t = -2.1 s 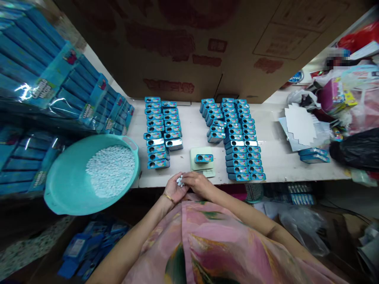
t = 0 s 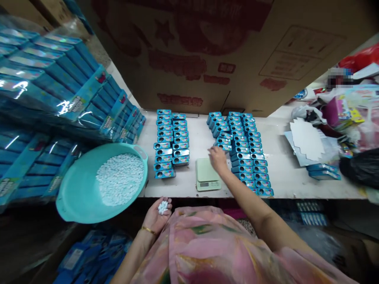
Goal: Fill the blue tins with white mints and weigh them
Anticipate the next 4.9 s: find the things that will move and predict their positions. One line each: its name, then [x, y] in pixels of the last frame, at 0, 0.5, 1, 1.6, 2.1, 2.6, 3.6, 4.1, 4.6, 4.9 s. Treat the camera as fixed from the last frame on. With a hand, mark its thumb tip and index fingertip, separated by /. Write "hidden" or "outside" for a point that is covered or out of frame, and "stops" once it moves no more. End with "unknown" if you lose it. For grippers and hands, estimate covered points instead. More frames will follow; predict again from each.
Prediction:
blue mint tin: [223, 148] [221, 148] [222, 148] [211, 168] [212, 170] [212, 170] [209, 170] [192, 171] [192, 175] [200, 173]
handful of white mints: [163, 207] [171, 203] [169, 204] [173, 201] [177, 202] [178, 207] hidden hidden hidden [180, 183]
left hand: [165, 198]/[166, 199] [172, 194]/[174, 195] [171, 195]/[172, 196] [175, 193]/[176, 194] [179, 194]/[183, 191] [182, 196]/[184, 196] [121, 175]/[125, 171] [175, 170]/[183, 170] [178, 173]/[182, 173] [181, 172]/[184, 170]
right hand: [209, 155]/[207, 151] [228, 150]/[223, 145] [224, 148]/[221, 146] [214, 171]/[211, 173] [205, 185]/[200, 184] [185, 205]/[183, 203] [214, 173]/[212, 168] [195, 183]/[180, 182] [194, 185]/[177, 187] [207, 175]/[203, 168]

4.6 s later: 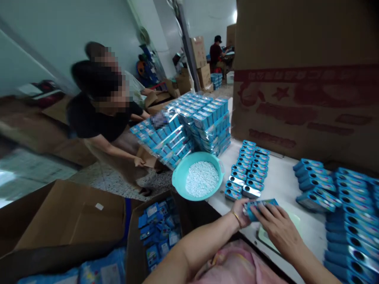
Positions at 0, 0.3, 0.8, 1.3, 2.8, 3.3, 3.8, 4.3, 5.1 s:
blue mint tin: [262, 208] [272, 212] [286, 223] stops
handful of white mints: hidden [247, 208] [241, 217] [239, 226] [192, 186] [188, 189] [183, 193] [197, 221] [255, 246]
left hand: [248, 197]/[253, 199] [251, 199]/[255, 198] [244, 211]/[249, 209] [245, 217]/[254, 220] [193, 180]/[193, 179] [185, 182]/[185, 183] [183, 185]/[184, 187] [200, 215]/[203, 214] [259, 238]/[263, 240]
right hand: [266, 218]/[249, 207] [284, 220]/[280, 209] [296, 233]/[297, 220] [243, 230]/[241, 224] unknown

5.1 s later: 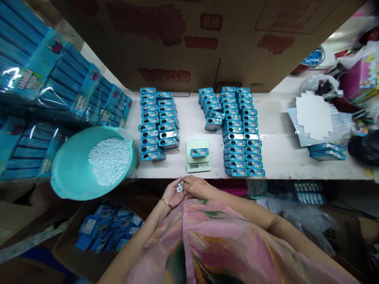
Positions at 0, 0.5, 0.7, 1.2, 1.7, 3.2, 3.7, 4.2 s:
blue mint tin: [200, 153] [200, 153] [200, 153] [200, 153] [201, 153] [168, 151] stops
handful of white mints: [180, 187] [182, 179] [182, 176] [162, 183] [149, 196] [142, 203] [139, 209] [139, 203]
left hand: [183, 178]/[184, 178] [185, 172]/[188, 170] [184, 168]/[187, 166] [162, 177]/[165, 173] [148, 190]/[151, 184] [139, 195]/[144, 192] [135, 200]/[140, 196] [140, 195]/[142, 191]
right hand: [186, 193]/[183, 188] [189, 182]/[186, 179] [188, 175]/[183, 172] [207, 152]/[206, 146] [202, 158]/[201, 144] unknown

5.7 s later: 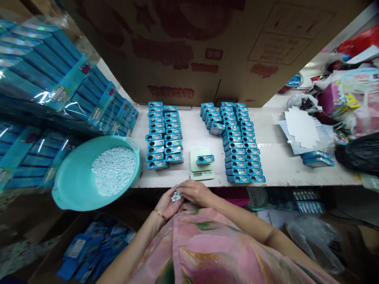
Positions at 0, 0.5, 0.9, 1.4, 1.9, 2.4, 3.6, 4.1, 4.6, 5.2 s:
blue mint tin: [205, 159] [206, 160] [180, 165] [175, 166] [188, 162] [195, 163] [184, 112] stops
left hand: [176, 186]/[179, 186] [95, 176]/[101, 173] [156, 166]/[166, 165] unknown
right hand: [184, 190]/[179, 187] [209, 163]/[209, 156] [185, 169]/[173, 165] [170, 182]/[160, 179] [183, 176]/[172, 174] [192, 171]/[181, 167] [189, 188]/[183, 180] [179, 200]/[176, 197] [179, 203]/[178, 199] [209, 159]/[206, 157]

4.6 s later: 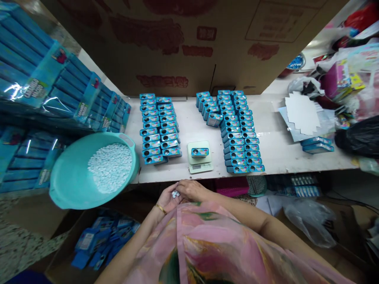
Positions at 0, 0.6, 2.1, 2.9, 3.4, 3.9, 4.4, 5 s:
blue mint tin: [214, 119] [214, 119] [214, 119] [196, 155] stops
handful of white mints: [175, 193] [173, 191] [151, 207] [158, 196] [159, 200] [163, 198] [171, 191] [164, 195]
left hand: [179, 184]/[183, 183] [175, 183]/[179, 180] [153, 200]/[154, 197] [161, 188]/[163, 186] [161, 191]/[164, 189] [165, 189]/[168, 187] [170, 183]/[174, 181] [164, 186]/[170, 182]
right hand: [180, 197]/[178, 193] [207, 151]/[204, 149] [195, 107]/[192, 100] [195, 159]/[194, 159] [205, 154]/[202, 154] [201, 155]/[199, 154] [186, 180]/[183, 176] [205, 155]/[202, 141]

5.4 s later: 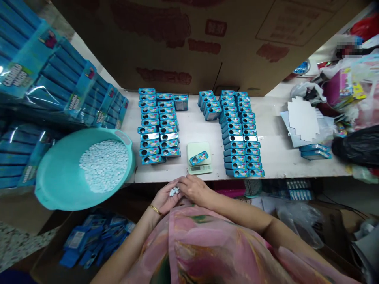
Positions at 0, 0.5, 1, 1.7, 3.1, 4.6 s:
blue mint tin: [199, 159] [198, 161] [189, 122] [183, 106] stops
blue mint tin: [212, 112] [212, 112] [212, 112] [209, 118] [200, 158] [200, 158]
handful of white mints: [174, 192] [173, 190] [151, 198] [153, 199] [171, 200] [181, 192]
left hand: [177, 183]/[181, 177] [176, 183]/[181, 177] [153, 190]/[155, 181] [154, 192]/[156, 183] [175, 184]/[183, 180] [180, 182]/[185, 182]
right hand: [181, 190]/[178, 187] [197, 162]/[193, 160] [192, 125]/[189, 117] [212, 118]/[211, 120] [177, 200]/[173, 197] [188, 180]/[183, 179]

